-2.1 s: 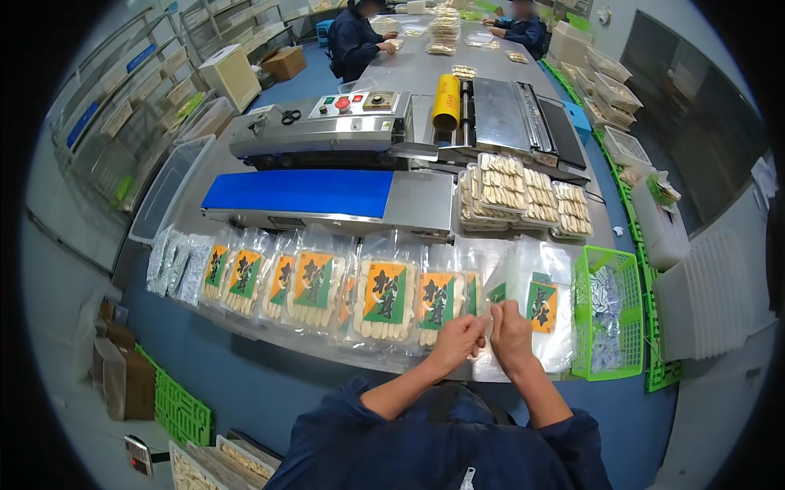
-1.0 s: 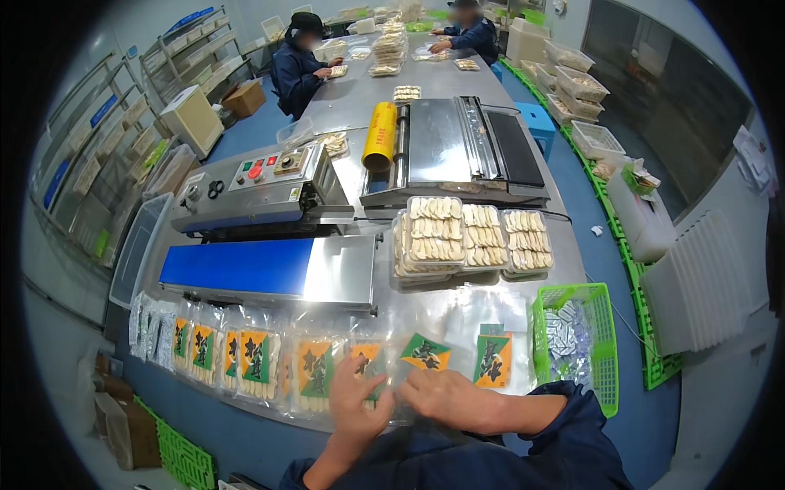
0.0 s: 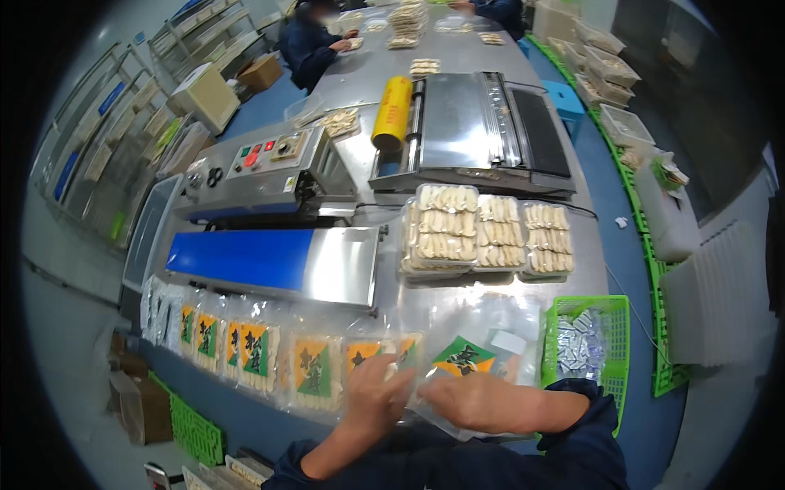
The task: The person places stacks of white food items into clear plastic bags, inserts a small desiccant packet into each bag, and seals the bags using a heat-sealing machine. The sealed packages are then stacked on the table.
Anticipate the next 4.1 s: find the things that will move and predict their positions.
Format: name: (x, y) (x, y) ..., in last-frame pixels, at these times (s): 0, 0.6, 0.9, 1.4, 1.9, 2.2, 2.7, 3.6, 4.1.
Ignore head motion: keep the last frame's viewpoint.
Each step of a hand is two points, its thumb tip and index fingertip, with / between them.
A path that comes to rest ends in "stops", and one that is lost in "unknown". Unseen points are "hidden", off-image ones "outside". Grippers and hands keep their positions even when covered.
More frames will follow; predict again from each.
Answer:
clear bag with green and orange label: (464, 361) (291, 345) (280, 346) (283, 370) (274, 372) (268, 370) (300, 398) (325, 427) (365, 445)
tray of white mushroom slices: (547, 238) (547, 242) (566, 239) (440, 334) (327, 441) (327, 451) (315, 409) (321, 416) (368, 437)
left hand: (405, 383)/(408, 372) (254, 397)/(254, 385) (252, 403)/(248, 392) (277, 399)/(269, 399) (272, 413)/(263, 406) (278, 440)/(268, 427) (307, 459)/(301, 434) (272, 415)/(265, 389) (315, 418)/(338, 404)
right hand: (440, 411)/(426, 395) (570, 245)/(571, 252) (591, 234)/(591, 235) (473, 308)/(471, 315) (349, 436)/(354, 438) (347, 411)/(349, 414) (363, 450)/(366, 450) (381, 446)/(370, 435) (579, 383)/(589, 380)

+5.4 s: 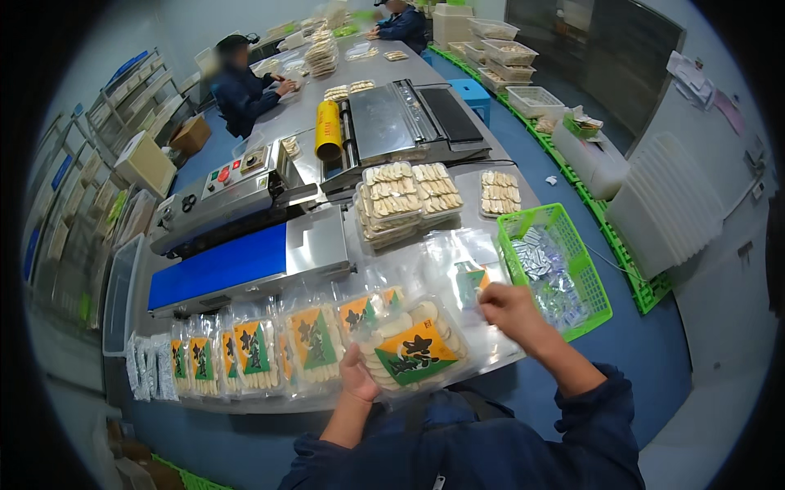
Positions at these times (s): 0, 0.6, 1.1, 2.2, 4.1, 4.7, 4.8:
clear bag with green and orange label: (415, 352) (417, 355) (393, 339) (386, 339) (188, 356) (174, 362) (174, 362)
tray of white mushroom slices: (411, 347) (414, 354) (389, 338) (385, 338) (190, 361) (177, 371) (177, 371)
left hand: (354, 343)/(378, 330) (367, 351)/(387, 339) (347, 348)/(366, 337) (345, 348)/(361, 337) (185, 374)/(191, 373) (214, 361)/(208, 355) (273, 349)/(270, 340)
right hand: (482, 307)/(483, 306) (515, 244)/(525, 245) (475, 263)/(478, 262) (545, 245)/(547, 240) (445, 342)/(445, 346) (485, 315)/(492, 318) (478, 308)/(485, 315)

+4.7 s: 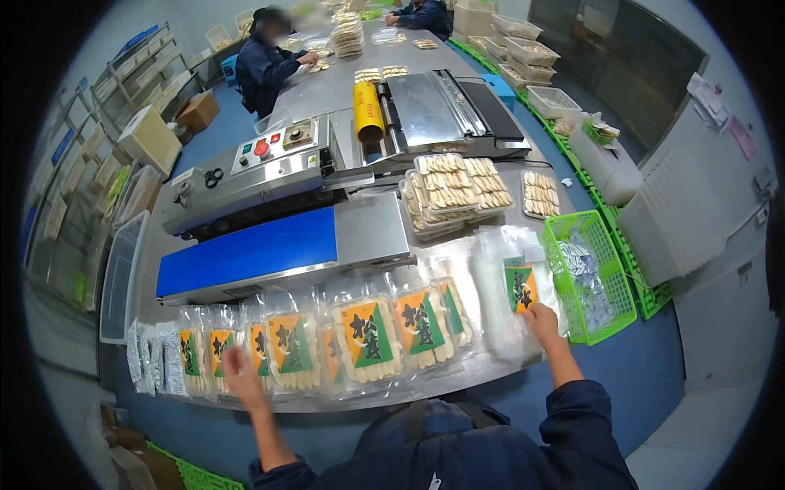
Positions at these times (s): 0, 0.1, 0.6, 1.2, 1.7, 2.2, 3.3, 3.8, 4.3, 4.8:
clear bag with green and orange label: (519, 289) (521, 281) (494, 280) (403, 301) (355, 320) (312, 345) (370, 386) (354, 349) (420, 414) (435, 383)
tray of white mushroom slices: (540, 194) (540, 194) (540, 194) (540, 194) (544, 185) (421, 390) (381, 399) (352, 347) (407, 405) (424, 379)
left hand: (244, 355)/(235, 348) (322, 344)/(317, 333) (456, 320)/(453, 316) (366, 349)/(361, 340) (328, 380)/(326, 371) (330, 378)/(321, 382) (392, 440)/(384, 420) (414, 375)/(419, 377) (330, 399)/(341, 372) (373, 388)/(381, 367)
right hand: (526, 311)/(532, 314) (524, 304)/(529, 311) (494, 298)/(501, 303) (566, 197)/(566, 202) (566, 186)/(568, 192) (432, 317)/(437, 324) (452, 394)/(451, 394) (405, 352)/(398, 362) (473, 385)/(462, 386) (577, 267)/(582, 271)

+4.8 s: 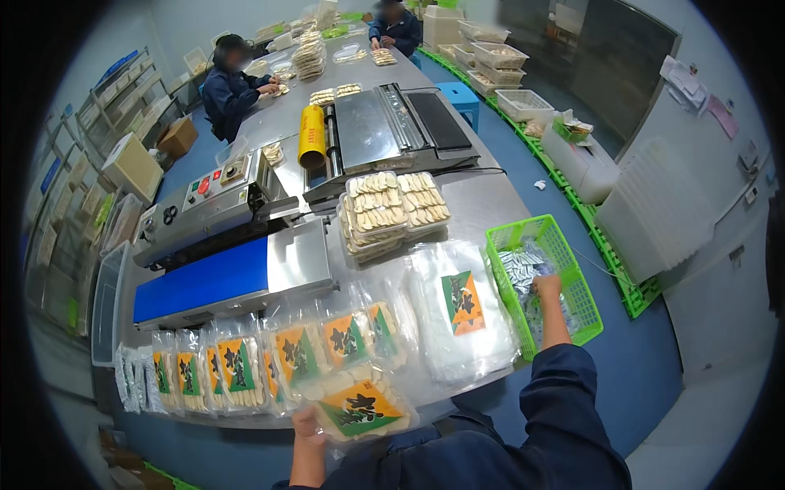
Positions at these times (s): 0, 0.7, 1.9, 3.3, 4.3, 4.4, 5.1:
clear bag with green and orange label: (361, 407) (400, 376) (358, 379) (189, 370) stops
tray of white mushroom slices: (358, 402) (397, 374) (355, 382) (191, 380) stops
clear bag with green and orange label: (462, 304) (462, 304) (462, 304) (465, 297) (358, 347) (355, 346) (259, 370)
tray of white mushroom slices: (422, 198) (422, 198) (422, 198) (422, 198) (422, 198) (422, 198) (380, 181)
left hand: (308, 408)/(320, 389) (348, 373)/(369, 351) (310, 389)/(327, 375) (275, 371)/(269, 364) (332, 392)/(327, 378) (329, 394)/(325, 381) (255, 421)/(255, 419)
right hand: (536, 276)/(543, 280) (440, 363)/(420, 353) (459, 316)/(458, 316) (468, 326)/(473, 331) (350, 393)/(350, 384) (351, 384)/(350, 377) (404, 165)/(411, 170)

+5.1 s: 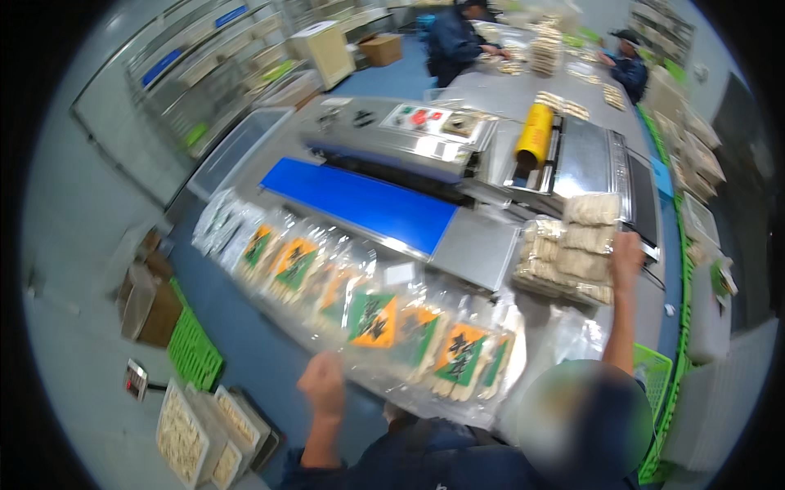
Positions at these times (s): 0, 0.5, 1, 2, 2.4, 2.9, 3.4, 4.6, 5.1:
clear bag with green and orange label: (372, 318) (364, 301) (350, 329) (361, 317) (393, 376) (390, 336) (399, 331) (438, 428) (441, 396)
tray of white mushroom slices: (589, 236) (408, 388) (389, 417) (380, 418) (382, 416) (384, 354) (394, 330) (432, 427) (443, 394)
left hand: (331, 356)/(332, 353) (354, 340)/(354, 337) (354, 378)/(351, 371) (347, 387)/(343, 381) (346, 423)/(350, 398) (378, 385)/(381, 380) (414, 396)/(415, 390) (405, 376)/(420, 366) (398, 373)/(419, 363)
right hand: (615, 239)/(617, 247) (447, 362)/(449, 373) (441, 391)/(436, 388) (441, 377)/(437, 386) (436, 450)/(437, 454) (429, 392)/(421, 396) (417, 372)/(415, 368) (504, 444)/(495, 442) (610, 403)/(613, 410)

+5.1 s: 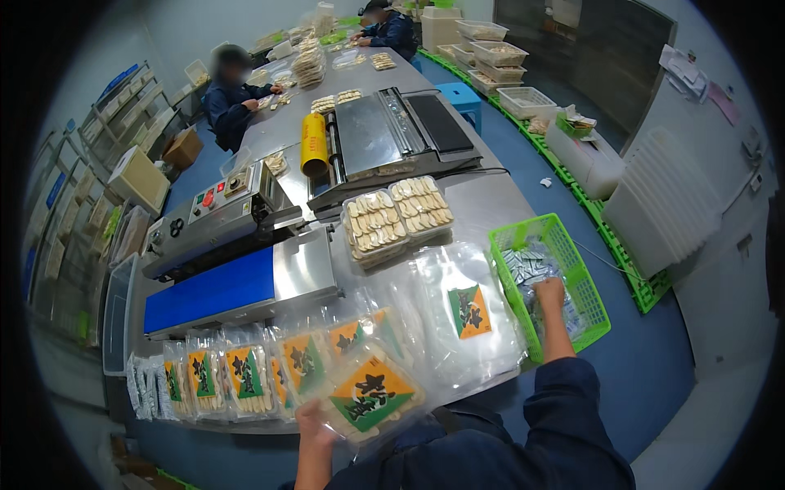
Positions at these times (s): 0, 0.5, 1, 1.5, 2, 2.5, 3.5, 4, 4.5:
clear bag with green and orange label: (370, 394) (388, 379) (390, 395) (380, 405) (327, 386) (328, 402) (238, 369) stops
tray of white mushroom slices: (368, 392) (383, 376) (384, 391) (376, 411) (324, 389) (326, 406) (241, 378) stops
clear bag with green and orange label: (469, 311) (469, 311) (469, 311) (469, 311) (469, 311) (469, 311) (421, 316) (364, 342) (256, 374)
left hand: (317, 401)/(331, 383) (335, 375)/(353, 354) (338, 386)/(367, 367) (352, 383)/(368, 372) (301, 408)/(315, 393) (315, 407)/(332, 391) (396, 373)/(401, 371) (329, 388)/(329, 373) (267, 434)/(267, 428)
right hand: (536, 287)/(545, 290) (459, 330)/(460, 332) (453, 382)/(444, 383) (518, 257)/(521, 259) (527, 255)/(530, 263) (360, 355)/(356, 354) (416, 349)/(421, 351) (404, 350)/(399, 343) (451, 200)/(455, 205)

